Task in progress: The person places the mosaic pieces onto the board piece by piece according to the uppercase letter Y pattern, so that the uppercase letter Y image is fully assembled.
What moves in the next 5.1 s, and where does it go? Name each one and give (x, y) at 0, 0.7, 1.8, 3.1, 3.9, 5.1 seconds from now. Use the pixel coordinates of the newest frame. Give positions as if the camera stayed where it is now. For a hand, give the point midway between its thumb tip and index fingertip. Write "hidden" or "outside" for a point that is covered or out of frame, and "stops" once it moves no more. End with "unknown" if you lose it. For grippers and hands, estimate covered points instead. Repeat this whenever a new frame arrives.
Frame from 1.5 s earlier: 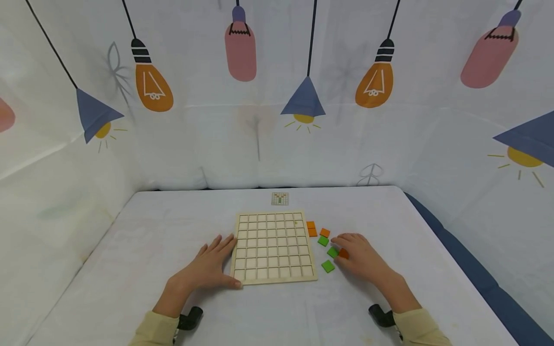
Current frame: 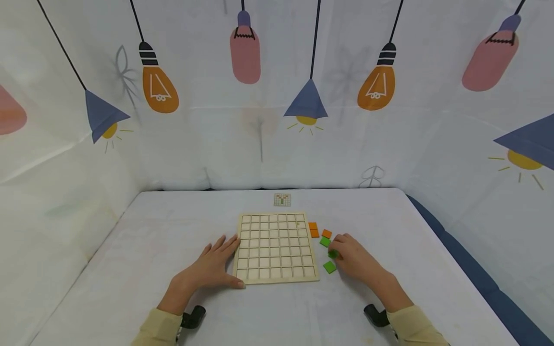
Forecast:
green square mosaic tile: (333, 253) (333, 251) (311, 252) (285, 257) (275, 260) (276, 261)
right hand: (335, 259) (336, 258) (314, 258) (287, 262) (277, 266) (280, 265)

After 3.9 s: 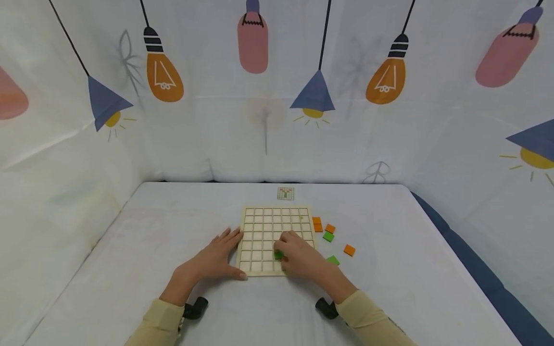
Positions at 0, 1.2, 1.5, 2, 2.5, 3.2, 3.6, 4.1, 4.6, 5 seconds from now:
right hand: (281, 260) (284, 260) (288, 260) (300, 258) (313, 259) (328, 264) (333, 269) (340, 269) stops

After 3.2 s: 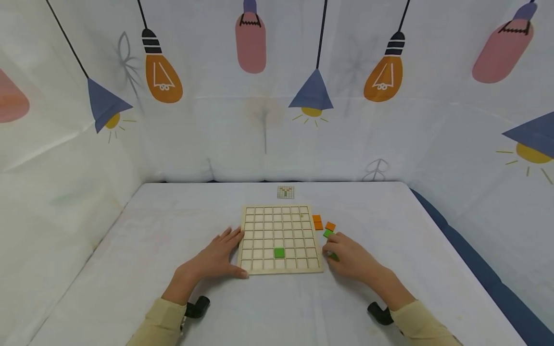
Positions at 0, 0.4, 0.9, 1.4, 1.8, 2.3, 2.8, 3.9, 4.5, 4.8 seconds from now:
green square mosaic tile: (334, 258) (336, 258) (339, 261) (339, 262) (339, 262) (334, 261) (327, 258) (309, 249) (299, 246) (293, 244)
right hand: (328, 261) (333, 266) (340, 266) (340, 267) (341, 267) (338, 267) (330, 262) (311, 253) (300, 251) (294, 249)

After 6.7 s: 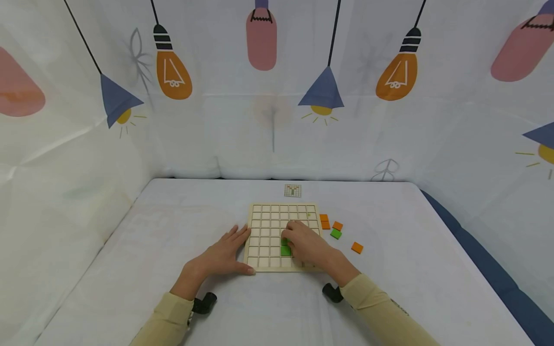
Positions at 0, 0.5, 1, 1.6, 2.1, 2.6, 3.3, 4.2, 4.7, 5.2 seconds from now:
right hand: (286, 246) (286, 246) (288, 248) (298, 250) (310, 246) (322, 241) (336, 240) (338, 239) (339, 240) (334, 239)

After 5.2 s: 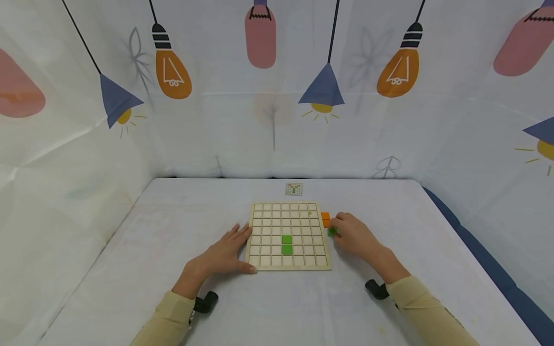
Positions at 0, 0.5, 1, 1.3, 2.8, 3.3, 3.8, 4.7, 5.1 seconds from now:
green square mosaic tile: (332, 231) (324, 230) (312, 227) (307, 229) (286, 231) stops
right hand: (336, 237) (327, 235) (313, 233) (309, 234) (289, 235) (288, 234) (289, 234) (298, 239) (312, 237)

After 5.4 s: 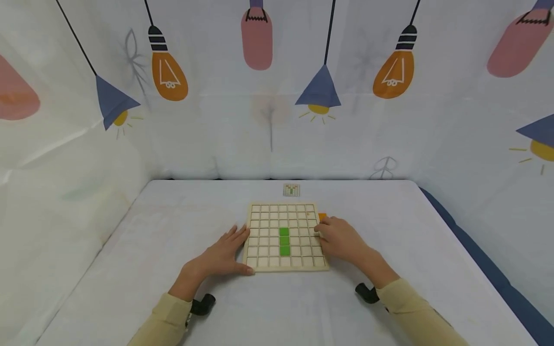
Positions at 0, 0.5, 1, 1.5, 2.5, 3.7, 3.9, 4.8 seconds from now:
orange square mosaic tile: hidden hidden hidden hidden (359, 246) (356, 243) (352, 241) (338, 235)
right hand: (319, 238) (330, 242) (343, 246) (347, 249) (357, 251) (353, 249) (349, 247) (335, 240)

